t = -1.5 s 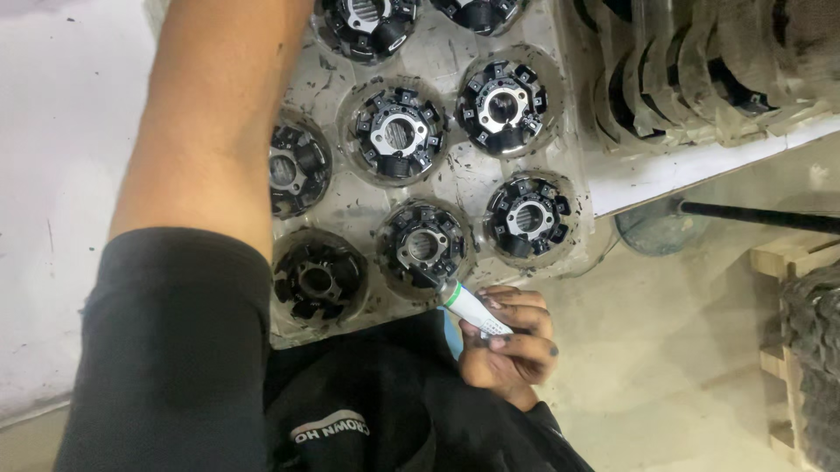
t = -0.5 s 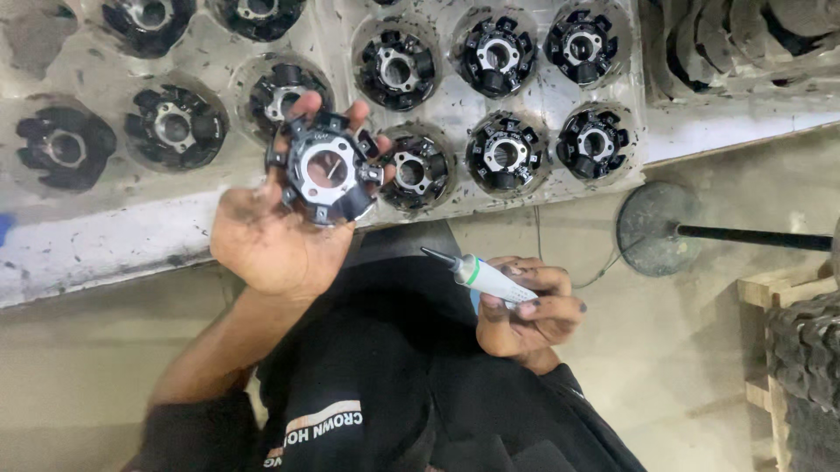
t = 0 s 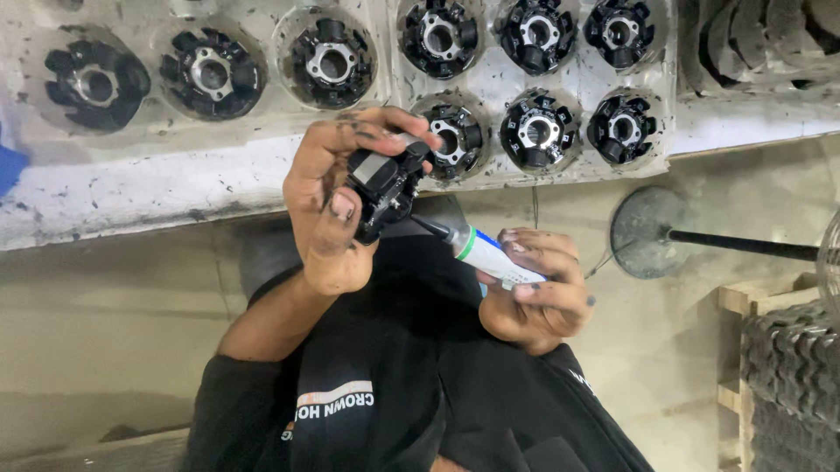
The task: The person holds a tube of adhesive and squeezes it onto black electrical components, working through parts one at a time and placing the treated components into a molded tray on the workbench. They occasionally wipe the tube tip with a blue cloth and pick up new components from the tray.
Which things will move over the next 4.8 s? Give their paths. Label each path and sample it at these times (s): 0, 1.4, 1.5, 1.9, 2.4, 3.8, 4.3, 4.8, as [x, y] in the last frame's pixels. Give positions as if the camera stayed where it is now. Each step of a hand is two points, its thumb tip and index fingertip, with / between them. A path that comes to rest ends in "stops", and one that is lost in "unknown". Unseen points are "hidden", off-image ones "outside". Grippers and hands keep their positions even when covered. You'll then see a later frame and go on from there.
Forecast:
white adhesive tube with black nozzle: [488, 254] [483, 254] [482, 254] [490, 243] [491, 241] [576, 178] [571, 179] [564, 209]
black stator with metal center ring: [387, 186] [383, 174] [380, 170] [393, 171] [392, 168] hidden hidden hidden
left hand: [346, 199]/[388, 154] [325, 159]/[386, 132] [316, 160]/[376, 128] [333, 148]/[391, 135] [333, 142]/[393, 130] unknown
right hand: [480, 259]/[531, 286] [487, 244]/[512, 286] [482, 245]/[512, 287] [482, 240]/[528, 276] [486, 236]/[526, 272] [569, 181]/[600, 201] [564, 182]/[595, 203] [561, 214]/[594, 235]

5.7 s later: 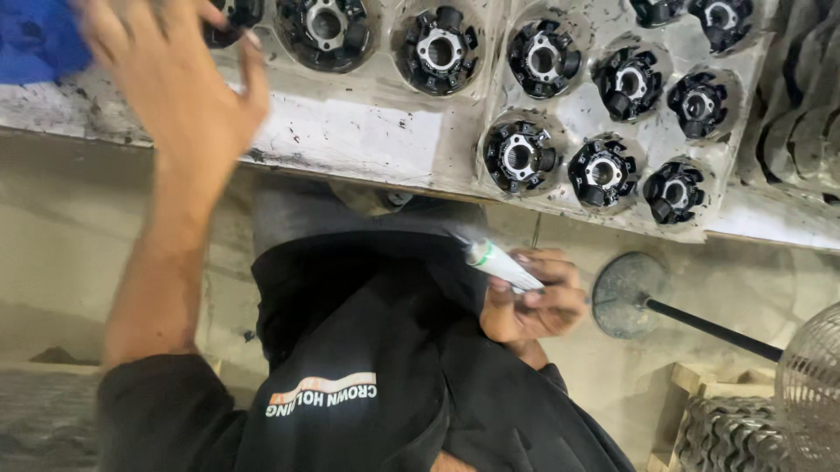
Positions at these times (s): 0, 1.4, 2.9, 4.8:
white adhesive tube with black nozzle: [499, 264] [444, 241] [463, 241] [422, 114]
black stator with metal center ring: [231, 16] [307, 169] [337, 169] outside
left hand: [241, 62]/[223, 36] [267, 181]/[323, 123] [279, 150]/[343, 129] outside
right hand: [498, 277]/[541, 294] [441, 249]/[480, 275] [449, 252]/[496, 281] [423, 123]/[476, 135]

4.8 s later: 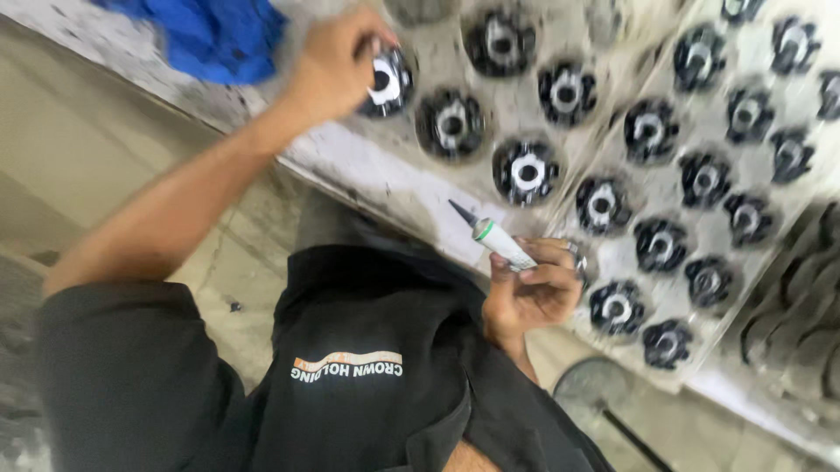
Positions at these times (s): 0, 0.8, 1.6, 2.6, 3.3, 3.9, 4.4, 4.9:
white adhesive tube with black nozzle: [499, 241] outside hidden hidden hidden hidden hidden hidden
left hand: [396, 24]/[419, 15] outside outside unknown
right hand: [497, 248]/[533, 273] outside unknown

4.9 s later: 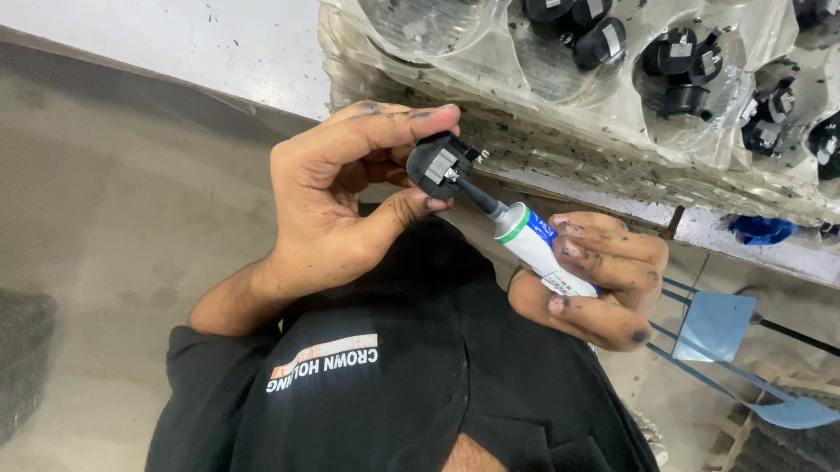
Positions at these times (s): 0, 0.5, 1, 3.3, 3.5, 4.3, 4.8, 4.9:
white adhesive tube with black nozzle: [533, 241] [503, 234] [509, 227] [546, 254] [538, 239] [468, 226] stops
small round black coil: [441, 165] [402, 148] [425, 184] outside stops
left hand: [439, 191]/[438, 125] [407, 176]/[397, 105] [403, 208]/[423, 153] unknown
right hand: [507, 284]/[567, 287] [471, 280]/[538, 286] [511, 239]/[553, 272] [533, 271]/[582, 306] [525, 255]/[580, 294] [464, 223]/[510, 274] [448, 236]/[504, 273] [446, 231]/[501, 272]

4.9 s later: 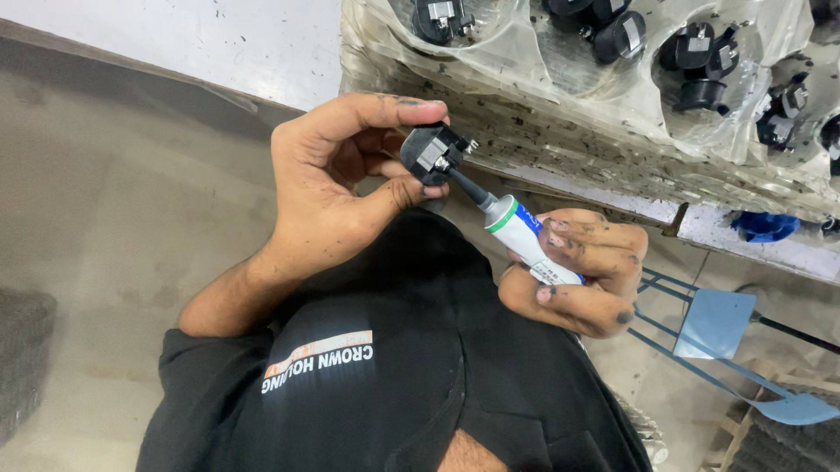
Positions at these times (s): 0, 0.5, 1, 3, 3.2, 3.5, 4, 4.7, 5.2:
white adhesive tube with black nozzle: [520, 232] [534, 227] [527, 226] [611, 244] [635, 233] [593, 227] [548, 221] [537, 214] [543, 207]
small round black coil: [433, 153] [437, 170] [446, 181] hidden hidden hidden hidden hidden hidden
small round black coil: hidden hidden hidden hidden outside [473, 153] [461, 149] [448, 137] [452, 141]
left hand: [424, 172]/[427, 119] [434, 200]/[432, 134] [429, 210]/[445, 155] unknown
right hand: [499, 240]/[552, 278] [530, 227]/[576, 272] [524, 222]/[567, 268] [599, 260]/[642, 291] [621, 243]/[660, 285] [582, 225]/[640, 270] [547, 225]/[588, 262] [516, 244]/[573, 266] [533, 207]/[587, 254]

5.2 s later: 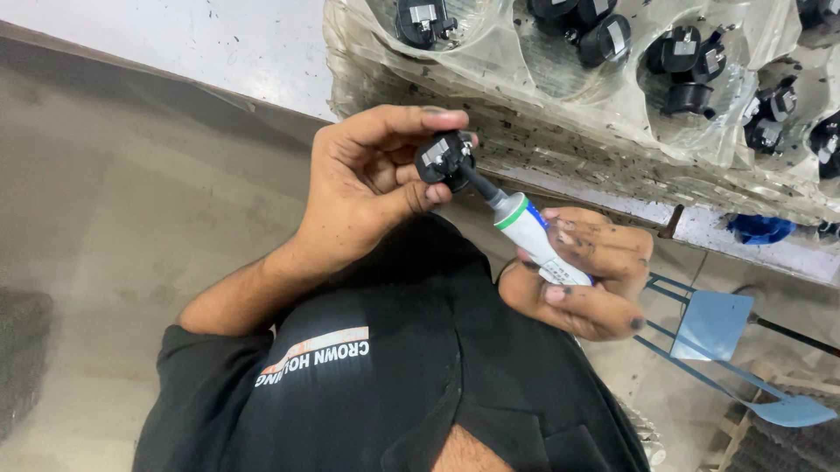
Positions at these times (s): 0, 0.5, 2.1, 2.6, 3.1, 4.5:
white adhesive tube with black nozzle: [529, 229] [533, 222] [651, 213] [648, 206] [658, 198] [568, 190]
small round black coil: [444, 159] [455, 177] hidden outside stops
small round black coil: hidden hidden hidden hidden outside [478, 120]
left hand: [448, 187]/[446, 121] [438, 202]/[456, 155] unknown
right hand: [520, 229]/[572, 277] [533, 221]/[569, 263] [650, 231]/[692, 260] [653, 224]/[692, 256] [659, 216]/[698, 250] [583, 189]/[606, 235]

